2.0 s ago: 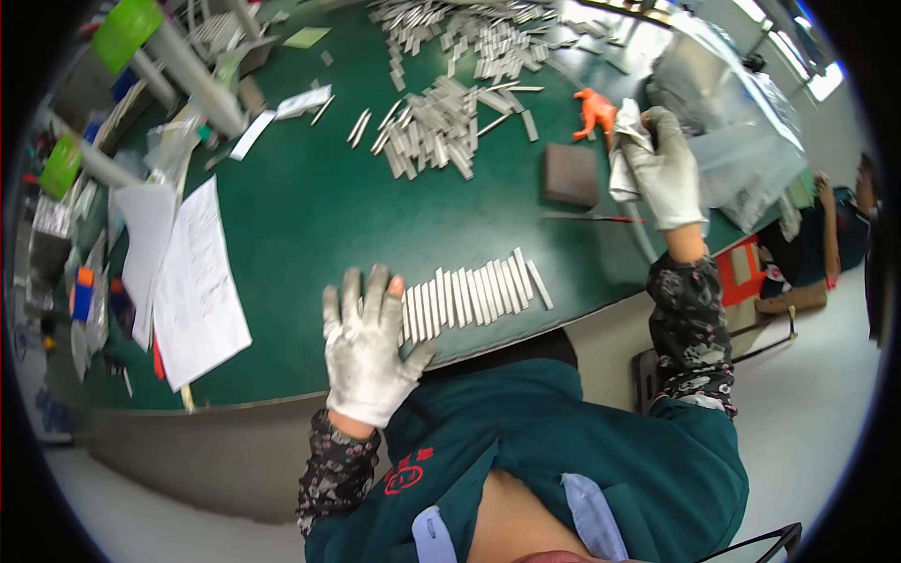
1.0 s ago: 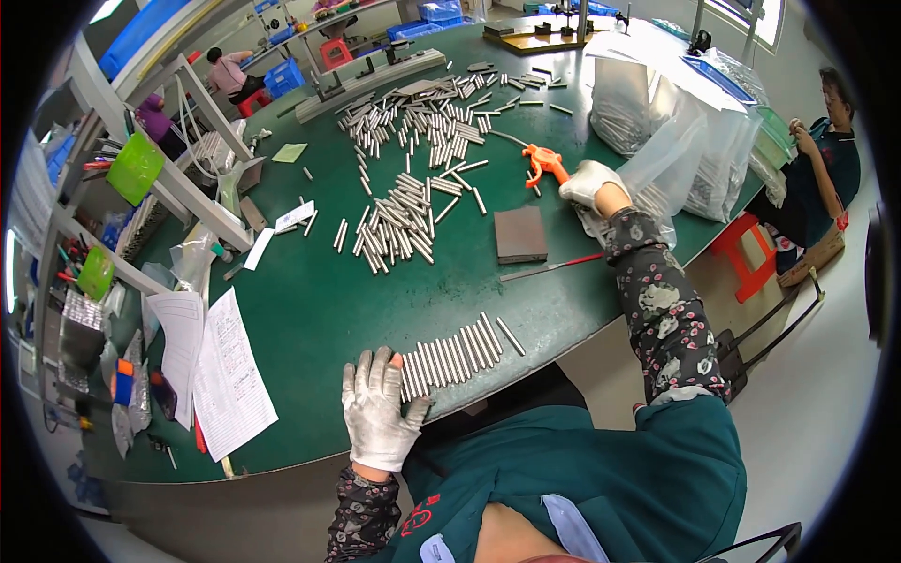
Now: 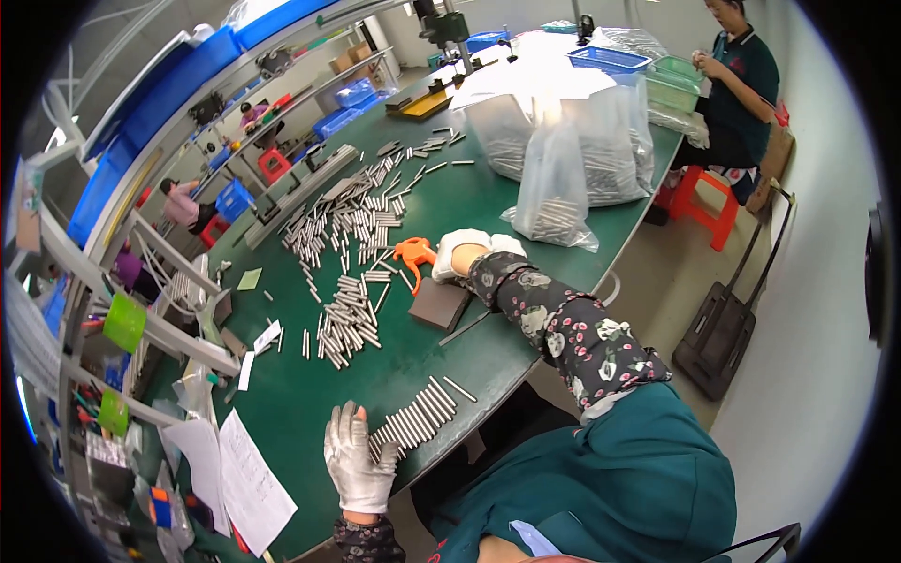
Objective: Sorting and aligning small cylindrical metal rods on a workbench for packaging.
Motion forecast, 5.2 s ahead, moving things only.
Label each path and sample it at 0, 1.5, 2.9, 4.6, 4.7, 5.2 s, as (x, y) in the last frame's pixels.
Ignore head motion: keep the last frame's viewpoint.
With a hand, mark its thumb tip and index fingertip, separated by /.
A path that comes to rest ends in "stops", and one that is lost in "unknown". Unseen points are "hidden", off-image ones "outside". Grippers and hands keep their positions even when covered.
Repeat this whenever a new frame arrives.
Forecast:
orange air blow gun: (415, 253) (593, 393) (559, 441) (516, 459) (520, 446) (564, 428)
batch of metal rods: (410, 422) (430, 424) (413, 429) (403, 439) (404, 438) (420, 427)
left hand: (398, 441)/(359, 410) (448, 460)/(444, 373) (415, 492)/(402, 415) (399, 495)/(370, 435) (399, 494)/(370, 436) (432, 474)/(405, 404)
right hand: (443, 276)/(450, 262) (623, 425)/(606, 420) (591, 456)/(588, 443) (556, 467)/(546, 456) (559, 460)/(549, 447) (595, 446)/(592, 437)

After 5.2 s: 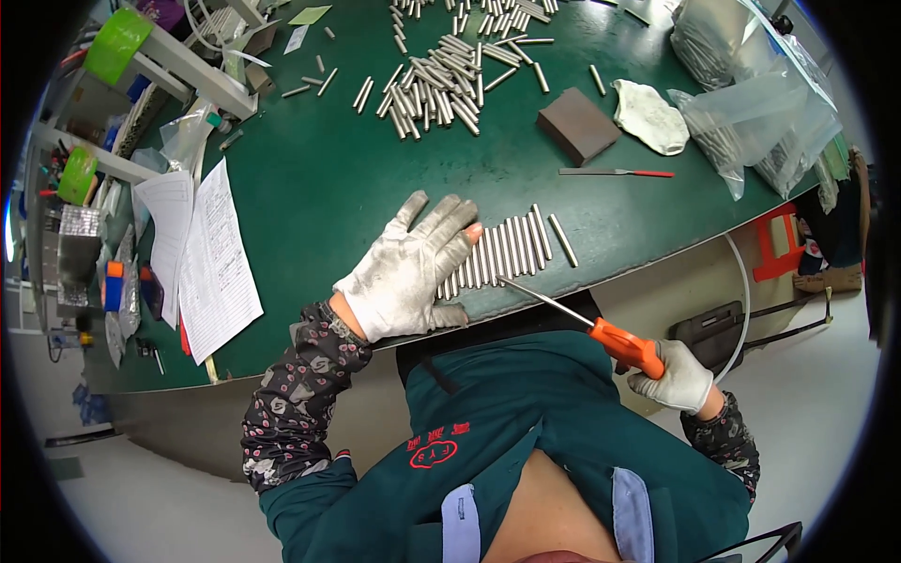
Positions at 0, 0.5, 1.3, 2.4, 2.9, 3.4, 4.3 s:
orange air blow gun: (625, 346) (704, 240) (639, 81) stops
batch of metal rods: (481, 259) (503, 250) (524, 248) (536, 245) (502, 252) (537, 251) (507, 253)
left hand: (466, 326)/(481, 222) (492, 293)/(513, 204) (523, 278)/(546, 201) (532, 282)/(549, 204) (484, 303)/(495, 206) (519, 311)/(543, 223) (447, 321)/(458, 233)
right hand: (631, 381)/(631, 369) (698, 295)/(690, 267) (660, 128)/(659, 102) (586, 271)/(590, 243) (582, 275)/(582, 245) (584, 296)/(578, 254) (585, 281)/(588, 244)

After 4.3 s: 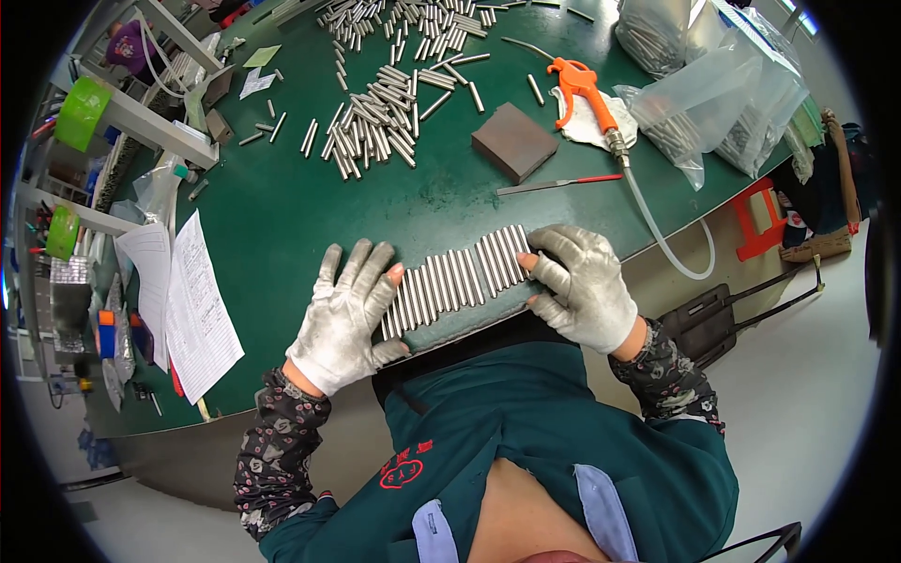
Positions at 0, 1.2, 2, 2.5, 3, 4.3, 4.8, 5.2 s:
brown sanding block: (514, 142) (514, 142) (514, 142) (514, 142) (514, 142) (514, 142) (502, 141) (451, 182)
batch of metal rods: (450, 280) (429, 289) (453, 280) (433, 285) (430, 288) (437, 284) stops
left hand: (404, 349)/(402, 266) (357, 343)/(346, 260) (435, 320)/(388, 241) (430, 325)/(405, 265) (427, 317)/(405, 262) (390, 196)/(396, 184) (395, 193)/(403, 194) (398, 195)/(403, 196)
right hand: (531, 298)/(531, 261) (521, 323)/(505, 255) (524, 319)/(505, 261) (472, 356)/(444, 297) (455, 311)/(449, 272) (432, 215)/(435, 206) (497, 171)/(510, 100) (473, 220)/(440, 156)

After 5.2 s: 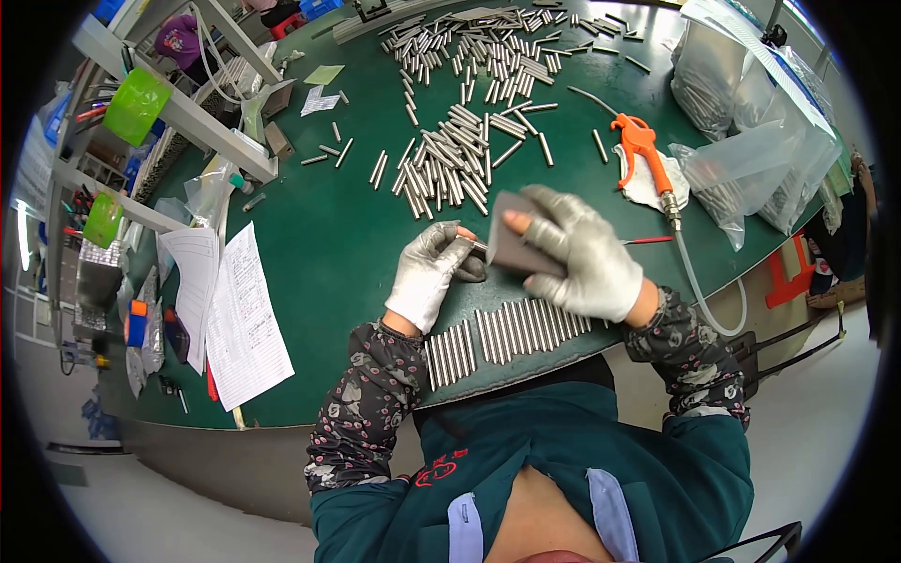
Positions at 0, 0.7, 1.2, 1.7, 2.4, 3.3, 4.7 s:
brown sanding block: (524, 236) (538, 198) (532, 202) (530, 203) (534, 202) (497, 259) (585, 201)
single metal rod: (477, 245) (477, 249) (472, 247) (470, 247) (469, 249) (456, 247) hidden
left hand: (467, 240)/(470, 240) (461, 238)/(464, 238) (453, 232)/(455, 232) (454, 232)/(452, 232) (453, 229)/(450, 238) (443, 234)/(444, 236) (473, 325)/(455, 324)
right hand: (538, 273)/(516, 210) (528, 256)/(511, 204) (529, 252)/(511, 201) (523, 257)/(503, 204) (525, 252)/(510, 201) (517, 274)/(491, 228) (611, 268)/(615, 220)

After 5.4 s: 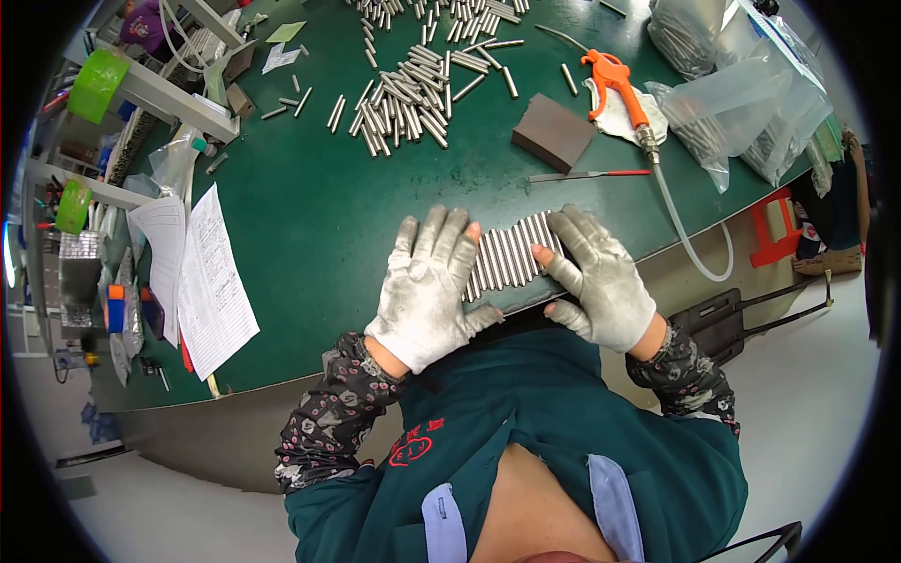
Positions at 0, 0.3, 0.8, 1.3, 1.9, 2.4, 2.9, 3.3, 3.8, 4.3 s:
brown sanding block: (553, 134) (553, 134) (553, 134) (553, 134) (545, 127) (513, 174) (508, 175) (519, 158) (514, 179) (510, 182)
batch of metal rods: (496, 260) (503, 258) (515, 250) (490, 263) stops
single metal rod: hidden hidden (495, 241) (480, 157) (478, 187) (474, 189) (472, 189) (487, 195) (477, 194) (476, 194)
left hand: (492, 314)/(475, 223) (497, 290)/(478, 224) (501, 272)/(481, 207) (461, 162)/(459, 128) (457, 181)/(461, 171) (458, 181)/(463, 176) (462, 178)/(461, 173) (465, 182)/(462, 181) stops
right hand: (548, 313)/(539, 249) (549, 309)/(542, 248) (546, 285)/(546, 233) (498, 185)/(493, 184) (541, 152)/(554, 94) (526, 213)/(498, 158) (523, 198)/(502, 143) (530, 194)/(505, 142) (530, 198)/(505, 149) (529, 194)/(505, 149)

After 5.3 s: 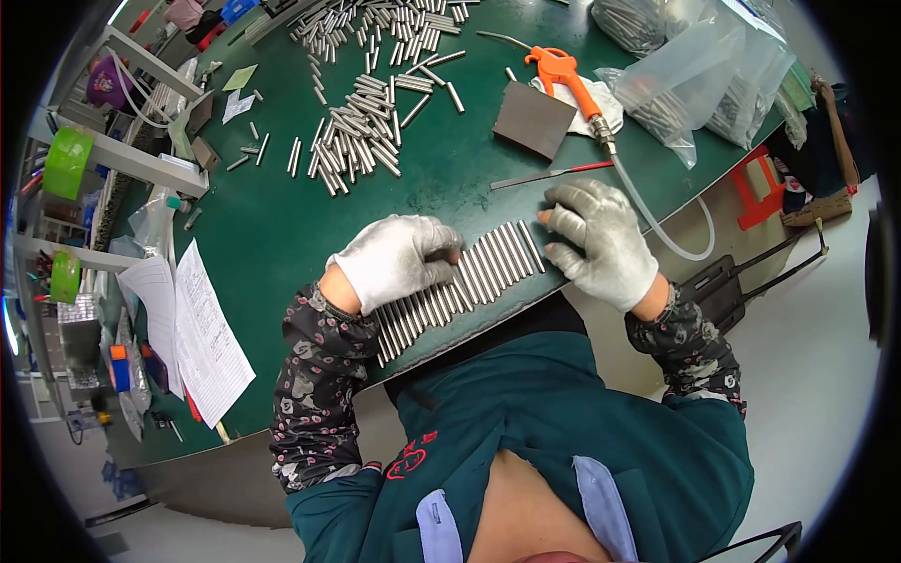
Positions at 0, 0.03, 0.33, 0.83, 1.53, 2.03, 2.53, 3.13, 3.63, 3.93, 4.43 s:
batch of metal rods: (456, 286) (456, 286) (488, 267) (511, 257) (450, 286) (454, 285) (432, 297) (439, 291) (459, 358) (467, 385) (417, 301)
left hand: (450, 279)/(451, 263) (450, 278)/(453, 255) (489, 319)/(487, 230) (509, 300)/(505, 210) (380, 344)/(359, 314) (397, 356)/(379, 313) (410, 355)/(394, 323) (425, 342)/(412, 316) (431, 350)/(472, 308) (447, 364)/(489, 321) (461, 310)/(454, 282)
right hand: (558, 250)/(552, 218) (556, 260)/(550, 225) (548, 307)/(540, 264) (564, 292)/(556, 253) (540, 249)/(524, 217) (533, 251)/(515, 216) (482, 281)/(458, 246) (447, 304)/(426, 277) (458, 359)/(443, 337) (461, 364)/(426, 344) (435, 278)/(379, 236)

